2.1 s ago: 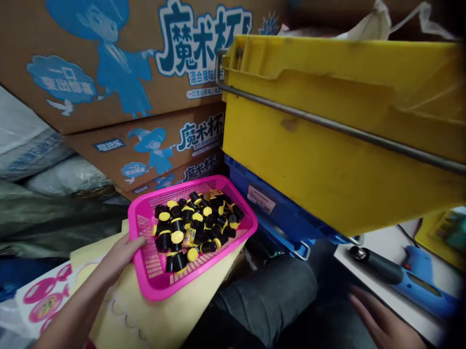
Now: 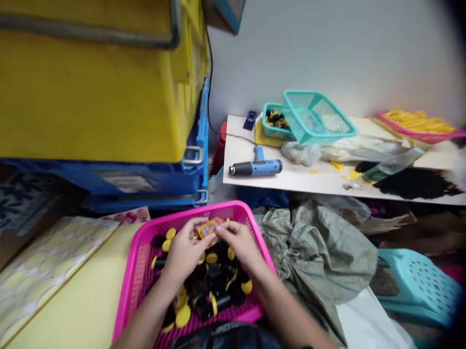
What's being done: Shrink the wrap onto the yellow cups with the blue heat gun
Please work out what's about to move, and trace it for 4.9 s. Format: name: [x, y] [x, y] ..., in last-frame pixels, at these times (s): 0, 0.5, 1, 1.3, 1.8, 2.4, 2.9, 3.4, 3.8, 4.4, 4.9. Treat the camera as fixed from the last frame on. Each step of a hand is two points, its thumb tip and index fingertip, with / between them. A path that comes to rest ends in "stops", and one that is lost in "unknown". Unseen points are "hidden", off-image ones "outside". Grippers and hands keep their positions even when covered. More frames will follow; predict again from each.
yellow printed shrink sleeve: [208, 229] [222, 221] [218, 230] [218, 233] [219, 235] [213, 238] [217, 242] [217, 248] [215, 256] [161, 248] [154, 252]
black cup with yellow lid: hidden hidden hidden hidden hidden [236, 235] [228, 245] [222, 248] [218, 256] [164, 248] [152, 251]
left hand: [212, 233]/[207, 223] [206, 230]/[204, 224] [214, 230]/[204, 222] [213, 231]/[203, 220] [218, 230]/[208, 213] [215, 238]/[210, 227] [209, 242]/[209, 235] [229, 258]/[225, 242] [230, 268]/[223, 250] [174, 245]/[167, 234] [226, 223]/[222, 218]
right hand: [214, 228]/[215, 236] [230, 220]/[223, 230] [216, 238]/[218, 236] [222, 228]/[222, 225] [226, 223]/[223, 211] [234, 243]/[235, 229] [232, 247]/[227, 240] [232, 249]/[224, 239] [228, 253]/[218, 245] [228, 219]/[229, 219] [225, 229]/[228, 222]

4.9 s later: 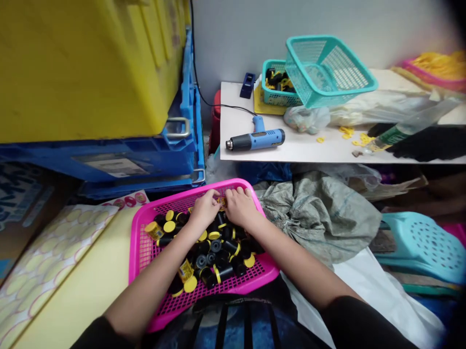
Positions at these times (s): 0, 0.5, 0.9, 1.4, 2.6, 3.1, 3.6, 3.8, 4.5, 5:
yellow printed shrink sleeve: [219, 201] [200, 210] [202, 211] [211, 210] [209, 216] [209, 220] [152, 235] [151, 231] [144, 243] [144, 243]
black cup with yellow lid: hidden hidden hidden [236, 206] [217, 213] [215, 218] [156, 233] [155, 229] [145, 242] [145, 242]
yellow printed shrink sleeve: hidden hidden hidden hidden hidden hidden hidden hidden [197, 213] [165, 216]
left hand: [226, 199]/[222, 194] [203, 213]/[197, 211] [208, 217]/[201, 213] [208, 213]/[203, 206] [212, 223]/[208, 210] [215, 226]/[210, 213] [166, 235]/[164, 227] [167, 224]/[167, 215] [190, 213]/[191, 211] [163, 219]/[169, 219]
right hand: [226, 204]/[229, 198] [228, 204]/[226, 194] [210, 212]/[208, 214] [241, 207]/[228, 197] [220, 213]/[221, 206] [220, 212]/[208, 212] [214, 202]/[215, 204] [201, 212]/[208, 209] [205, 198]/[208, 201] [200, 202]/[199, 198]

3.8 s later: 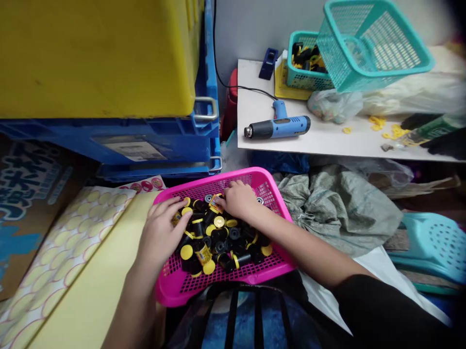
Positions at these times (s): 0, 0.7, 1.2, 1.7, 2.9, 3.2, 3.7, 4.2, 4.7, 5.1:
yellow printed shrink sleeve: [175, 218] [169, 229] [169, 229] [169, 229] [169, 229] [169, 229] [169, 229] [169, 229] [169, 229] hidden
black cup with yellow lid: [179, 216] [171, 229] [171, 229] [171, 229] [171, 229] [171, 229] [171, 229] [171, 229] [171, 229] hidden
yellow printed shrink sleeve: hidden [214, 202] [187, 203] [222, 192] [214, 202] [215, 201] [222, 206] [219, 211] [210, 211] [177, 219]
black cup with yellow lid: hidden hidden hidden hidden [233, 198] [232, 197] [228, 203] [225, 210] [212, 209] [182, 217]
left hand: [188, 211]/[186, 203] [208, 201]/[208, 199] [186, 206]/[190, 206] [222, 203]/[209, 188] [207, 199]/[208, 198] [212, 203]/[214, 202] [223, 208]/[222, 198] [231, 215]/[225, 202] [207, 207]/[209, 202] [184, 219]/[181, 215]
right hand: [219, 201]/[225, 198] [225, 188]/[225, 191] [221, 192]/[218, 187] [221, 193]/[218, 184] [234, 207]/[233, 200] [237, 201]/[239, 185] [231, 211]/[231, 193] [230, 206]/[224, 203] [243, 182]/[232, 186] [220, 212]/[217, 200]

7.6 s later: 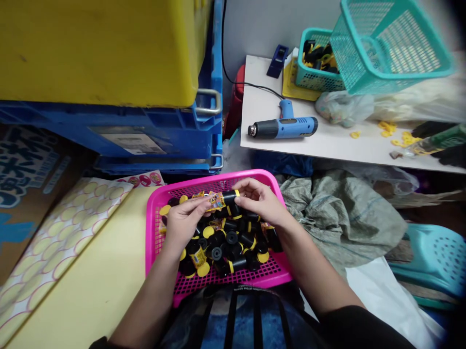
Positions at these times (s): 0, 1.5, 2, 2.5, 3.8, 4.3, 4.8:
yellow printed shrink sleeve: [216, 201] [168, 229] hidden hidden hidden hidden hidden
black cup with yellow lid: [230, 197] [173, 228] hidden hidden hidden hidden hidden
yellow printed shrink sleeve: hidden [197, 201] [197, 201] [196, 202] [207, 198] [194, 196] [201, 203]
left hand: [213, 202]/[211, 197] [187, 226]/[182, 217] [189, 205]/[193, 202] [188, 205]/[192, 203] [203, 191]/[204, 188] [186, 194]/[186, 193] [195, 205]/[195, 197]
right hand: [233, 202]/[232, 191] [222, 197]/[225, 196] [202, 215]/[210, 196] [218, 210]/[213, 201] [210, 200]/[214, 204] [209, 228]/[205, 216] [223, 203]/[219, 190]

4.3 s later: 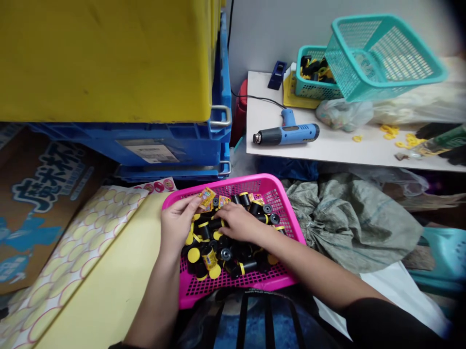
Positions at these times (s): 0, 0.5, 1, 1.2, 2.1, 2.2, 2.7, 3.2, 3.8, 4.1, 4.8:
yellow printed shrink sleeve: [207, 199] [213, 205] [218, 207] [219, 213] [217, 220] [221, 220] [224, 227] [221, 216] [218, 223] [196, 231] hidden
black cup with yellow lid: hidden [231, 201] [225, 205] [226, 211] [222, 219] [224, 218] [228, 225] [227, 215] [222, 223] [198, 231] hidden
left hand: [200, 197]/[199, 197] [208, 206]/[208, 200] [222, 212]/[219, 199] [229, 217]/[225, 204] [224, 228]/[219, 210] [218, 225]/[220, 207] [223, 227]/[221, 219] [234, 218]/[230, 205] [225, 222]/[222, 211] [200, 231]/[201, 223] [206, 213]/[208, 212]
right hand: [220, 230]/[215, 219] [235, 204]/[229, 193] [228, 216]/[227, 199] [234, 202]/[219, 202] [233, 231]/[228, 206] [234, 225]/[230, 209] [238, 232]/[234, 214] [235, 207]/[219, 199] [233, 204]/[221, 202] [226, 209]/[229, 204] [225, 206]/[227, 209]

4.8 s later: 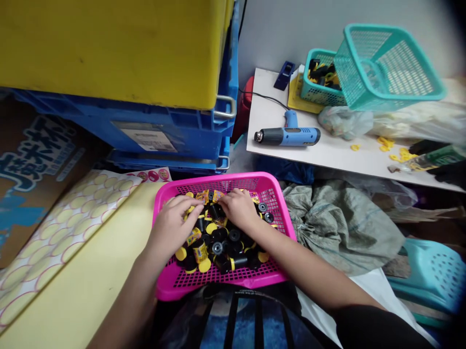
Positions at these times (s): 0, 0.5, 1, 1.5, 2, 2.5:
black cup with yellow lid: hidden hidden hidden [238, 191] [234, 198] [223, 204]
left hand: [200, 206]/[203, 205] [221, 195]/[210, 188] [209, 193]/[207, 186] [209, 196]/[209, 194] [218, 197]/[216, 197] [227, 210]/[221, 197]
right hand: [220, 202]/[221, 204] [225, 193]/[221, 190] [228, 220]/[229, 216] [236, 197]/[240, 187] [235, 199]/[236, 192] [228, 215]/[228, 199]

